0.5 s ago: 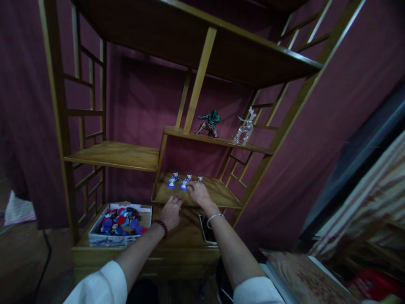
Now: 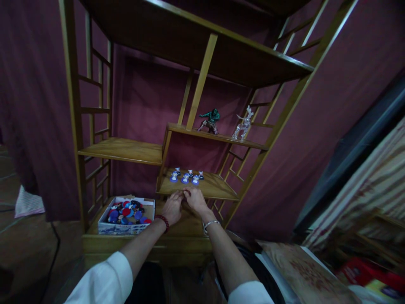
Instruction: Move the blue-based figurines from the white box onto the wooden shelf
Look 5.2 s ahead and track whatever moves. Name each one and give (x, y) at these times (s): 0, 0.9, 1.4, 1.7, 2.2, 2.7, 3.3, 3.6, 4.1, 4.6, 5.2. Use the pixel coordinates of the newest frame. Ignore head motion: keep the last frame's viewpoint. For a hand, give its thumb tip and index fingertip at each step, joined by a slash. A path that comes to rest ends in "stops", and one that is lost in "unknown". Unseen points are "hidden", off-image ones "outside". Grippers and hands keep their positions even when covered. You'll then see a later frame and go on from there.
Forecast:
left hand: (179, 208)/(186, 196) (162, 224)/(166, 221) (147, 234)/(153, 231) (141, 234)/(147, 231) (131, 230)/(138, 222) (128, 228)/(133, 223) (126, 229)/(132, 223) (125, 229)/(132, 223) (126, 230)/(132, 224) (127, 228)/(132, 220) (126, 217)/(123, 221)
right hand: (186, 192)/(182, 190) (166, 216)/(160, 214) (153, 227)/(147, 225) (146, 228)/(140, 226) (138, 224)/(132, 219) (133, 226)/(130, 221) (133, 227)/(131, 221) (133, 229)/(131, 223) (133, 229)/(132, 225) (133, 230)/(132, 225) (132, 223)/(132, 228)

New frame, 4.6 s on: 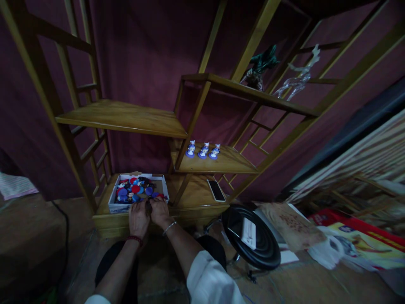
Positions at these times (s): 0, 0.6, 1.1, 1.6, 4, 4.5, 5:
left hand: (144, 209)/(148, 200) (141, 198)/(137, 201) (141, 199)/(140, 199) (141, 198)/(144, 199) (148, 197)/(151, 197) (145, 194)/(147, 195) (137, 190)/(140, 189)
right hand: (151, 210)/(149, 205) (149, 203)/(148, 207) (148, 199)/(149, 202) (144, 203)/(144, 202) unknown

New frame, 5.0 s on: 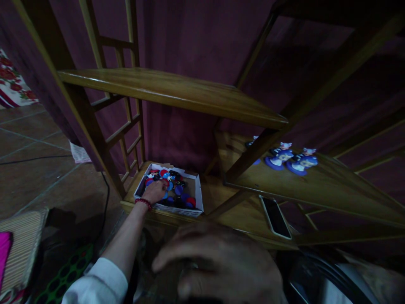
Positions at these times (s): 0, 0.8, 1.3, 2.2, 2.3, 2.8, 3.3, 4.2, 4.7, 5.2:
right hand: (193, 300)/(170, 277) (173, 199)/(169, 199) (170, 198)/(168, 200) (168, 195)/(163, 193) (167, 195)/(163, 193) (170, 195)/(166, 189) (177, 197)/(174, 192) (179, 196)/(175, 192) (177, 195)/(173, 191) (174, 195)/(172, 188)

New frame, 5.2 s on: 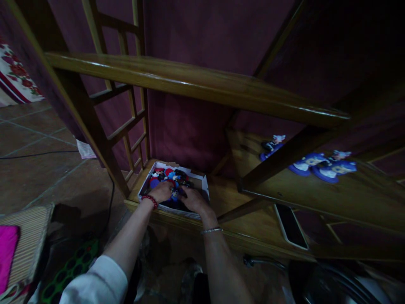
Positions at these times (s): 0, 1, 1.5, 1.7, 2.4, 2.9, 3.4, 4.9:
left hand: (171, 192)/(176, 191) (166, 186)/(164, 181) (166, 187)/(167, 190) (175, 191)/(174, 191) (182, 197)/(182, 194) (170, 186)/(174, 181) unknown
right hand: (179, 197)/(178, 188) (182, 199)/(181, 195) (182, 198)/(181, 196) (182, 198)/(181, 195) (186, 194)/(182, 188) (188, 190)/(186, 182) stops

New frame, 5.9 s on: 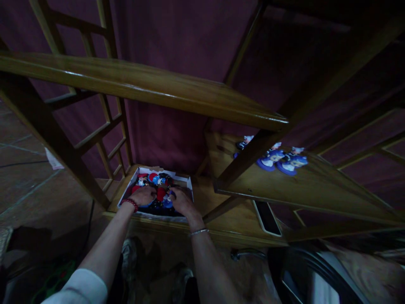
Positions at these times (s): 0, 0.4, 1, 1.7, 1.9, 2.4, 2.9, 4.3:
small white and black figurine: hidden hidden hidden (164, 196) (167, 194) (168, 196) (169, 197) (172, 203)
left hand: (156, 196)/(157, 199) (154, 195)/(154, 196) (149, 200)/(154, 200) (163, 196)/(163, 197) (166, 197)/(165, 199) (168, 198)/(169, 195) (168, 199)/(169, 197) (170, 202)/(170, 200)
right hand: (170, 195)/(168, 189) (169, 194)/(166, 188) (176, 196)/(172, 191) (166, 202)/(163, 194) (165, 202)/(162, 194) (168, 198)/(166, 192) (167, 199)/(167, 196) (172, 206)/(171, 197)

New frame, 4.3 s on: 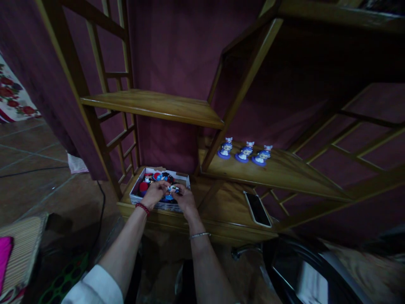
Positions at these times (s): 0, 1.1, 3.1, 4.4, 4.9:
left hand: (170, 189)/(171, 187) (170, 191)/(170, 188) (154, 191)/(153, 192) (169, 193)/(170, 188) (170, 194)/(172, 189)

